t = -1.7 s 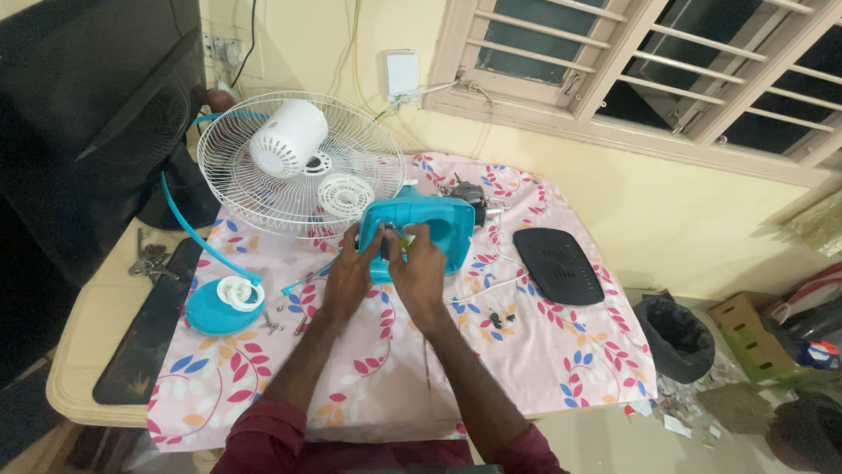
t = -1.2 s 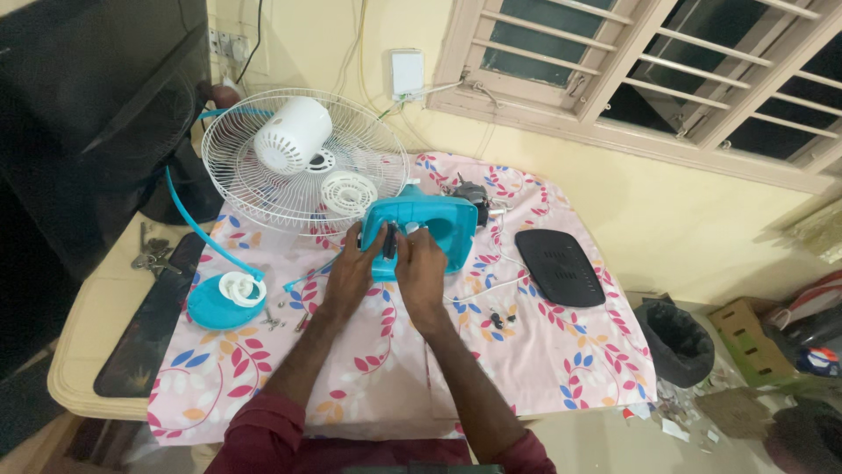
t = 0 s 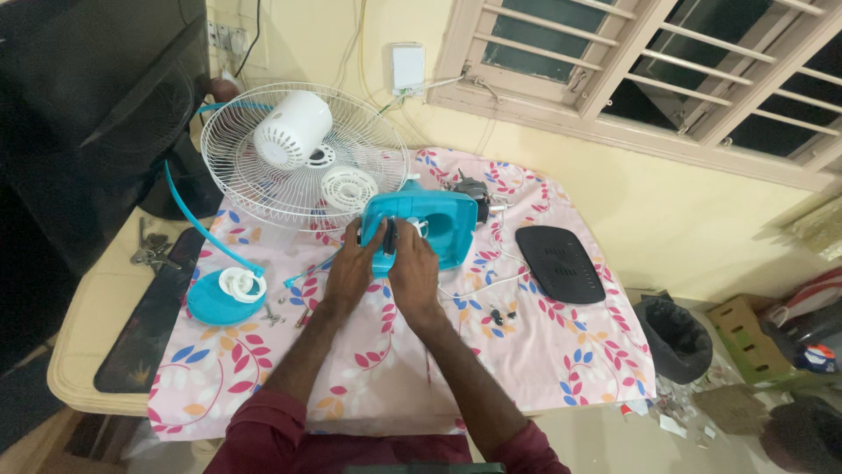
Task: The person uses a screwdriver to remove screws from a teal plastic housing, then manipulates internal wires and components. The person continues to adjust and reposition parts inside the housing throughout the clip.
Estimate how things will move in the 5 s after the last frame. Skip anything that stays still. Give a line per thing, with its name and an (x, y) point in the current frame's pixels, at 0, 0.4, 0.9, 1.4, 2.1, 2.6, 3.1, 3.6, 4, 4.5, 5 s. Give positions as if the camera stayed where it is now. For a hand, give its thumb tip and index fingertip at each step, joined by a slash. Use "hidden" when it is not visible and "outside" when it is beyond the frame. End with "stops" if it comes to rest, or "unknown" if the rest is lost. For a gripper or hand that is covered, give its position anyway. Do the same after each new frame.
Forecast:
yellow-handled screwdriver: hidden (414, 250) (413, 246) (409, 241) (403, 234) (404, 234) (405, 234) (407, 234) (405, 233) (403, 232) (409, 254)
right hand: (399, 245)/(397, 223) (404, 240)/(406, 233) (404, 232)/(413, 241) (399, 240)/(397, 238) (399, 237)/(405, 221) (404, 228)/(409, 220) (397, 228)/(409, 218) (408, 239)/(404, 223) (402, 230)/(407, 232) (404, 238)/(405, 220) (409, 242)/(399, 221)

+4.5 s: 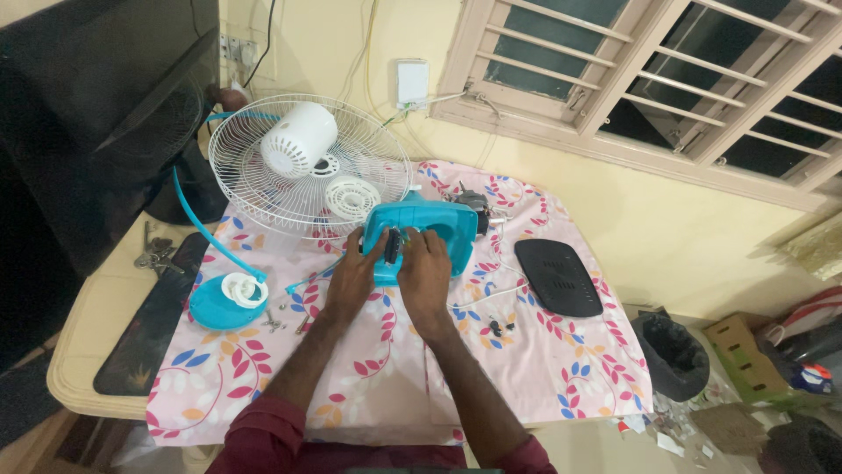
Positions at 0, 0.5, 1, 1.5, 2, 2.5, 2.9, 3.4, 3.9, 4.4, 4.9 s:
yellow-handled screwdriver: (407, 242) (412, 264) (416, 282) (405, 294) stops
left hand: (364, 265)/(386, 228) (364, 266)/(385, 227) (379, 256)/(384, 240) (386, 241)/(394, 227) (386, 238)/(392, 223) (383, 233)/(387, 218) stops
right hand: (407, 248)/(409, 231) (413, 252)/(403, 231) (409, 280)/(413, 270) (403, 297)/(401, 285) stops

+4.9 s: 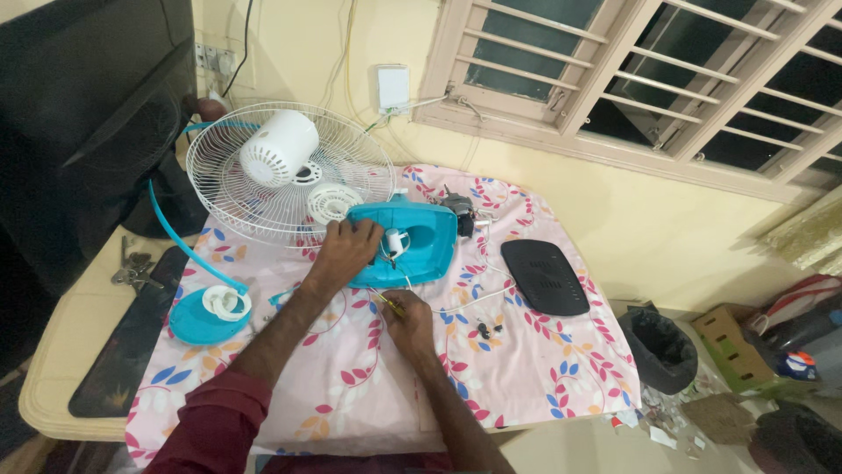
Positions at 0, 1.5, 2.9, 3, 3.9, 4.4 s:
left hand: (365, 235)/(364, 232) (363, 236)/(364, 235) (367, 233)/(365, 235) (371, 233)/(368, 238) (370, 240)/(370, 236) (379, 237)/(370, 248)
right hand: (381, 304)/(386, 297) (382, 304)/(387, 299) (382, 303)/(386, 297) (382, 303)/(386, 296) (382, 304)/(385, 297) (396, 292)/(399, 286)

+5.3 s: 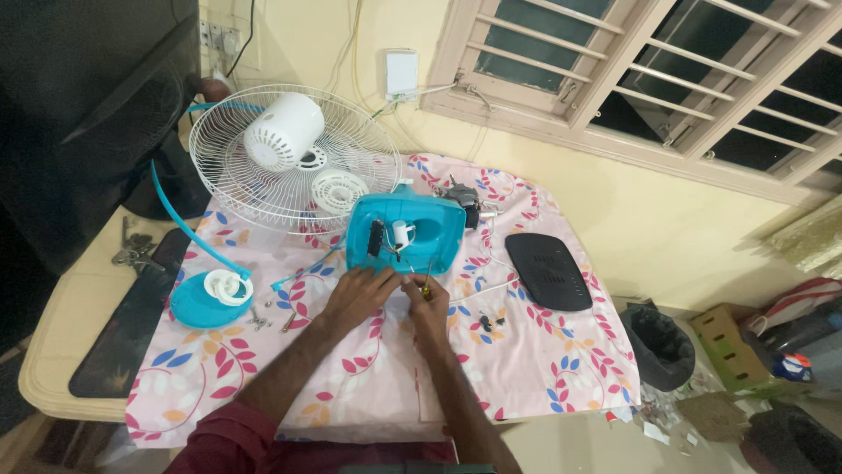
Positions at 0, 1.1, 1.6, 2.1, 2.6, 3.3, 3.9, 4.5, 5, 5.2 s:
yellow-handled screwdriver: (425, 290) (496, 273) (498, 283) (514, 297) (497, 300) (488, 297) (492, 305) (488, 299) stops
left hand: (384, 288)/(393, 278) (384, 272)/(375, 272) stops
right hand: (407, 282)/(403, 280) (486, 279)/(488, 273) (492, 281)/(495, 279) (508, 305)/(507, 301) (486, 307)/(485, 306) (484, 303)/(489, 302) (481, 316)/(483, 307) (478, 307)/(479, 303) stops

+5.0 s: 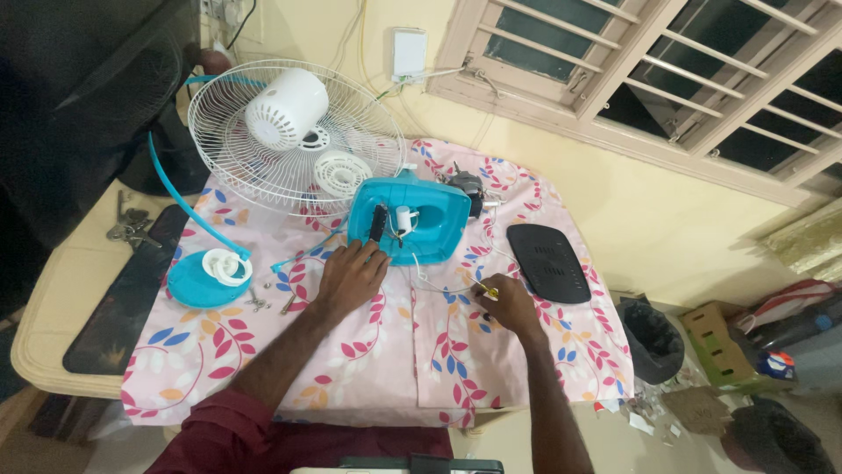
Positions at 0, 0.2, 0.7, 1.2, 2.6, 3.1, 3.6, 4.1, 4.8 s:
yellow-handled screwdriver: (487, 291) (486, 291) (439, 276) (430, 275) (440, 274) (443, 274) (442, 277) stops
left hand: (387, 260)/(379, 259) (387, 261)/(378, 261) (390, 282)/(413, 263) (390, 284)/(404, 271) (397, 281)/(398, 274) (399, 281)/(400, 271) (397, 281)/(397, 275) (400, 281)/(396, 266) (396, 282)/(400, 273)
right hand: (478, 297)/(475, 289) (478, 298)/(478, 294) (423, 282)/(424, 273) (409, 276)/(406, 272) (417, 275)/(414, 265) (420, 273)/(417, 264) (415, 278)/(416, 267) (414, 279)/(416, 268) (409, 280)/(409, 271)

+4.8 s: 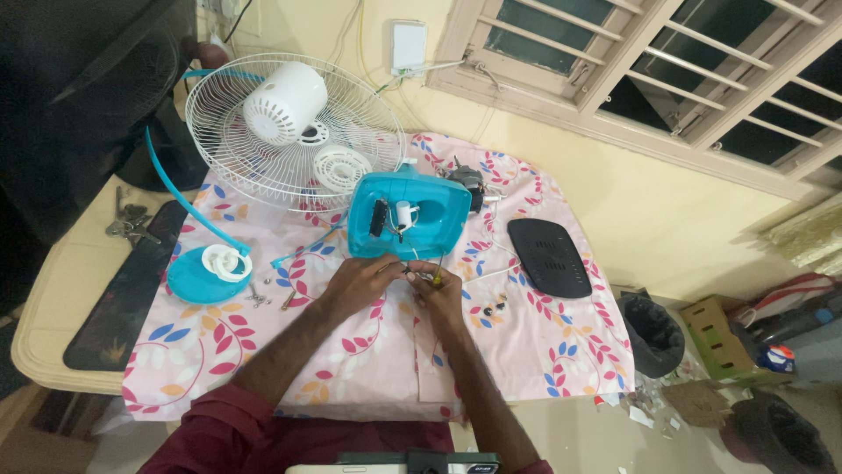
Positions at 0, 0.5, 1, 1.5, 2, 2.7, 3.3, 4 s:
yellow-handled screwdriver: (437, 276) (435, 277) (436, 281) (433, 281) (488, 279) (511, 288) (514, 284) (425, 259)
small black button cap: (407, 269) (406, 271) (406, 271) (403, 269) (459, 274) (488, 291) stops
left hand: (396, 278)/(399, 269) (397, 278)/(396, 269) (398, 277)/(400, 261) (390, 274)/(397, 270) (400, 280)/(393, 276) (401, 282)/(394, 278) (398, 281)/(397, 276) (377, 243)/(364, 212)
right hand: (409, 276)/(409, 267) (409, 277)/(406, 266) (412, 276)/(409, 264) (406, 278)/(406, 266) (461, 277)/(463, 271) (494, 293)/(491, 285) (496, 287)/(496, 278) (406, 258)/(410, 246)

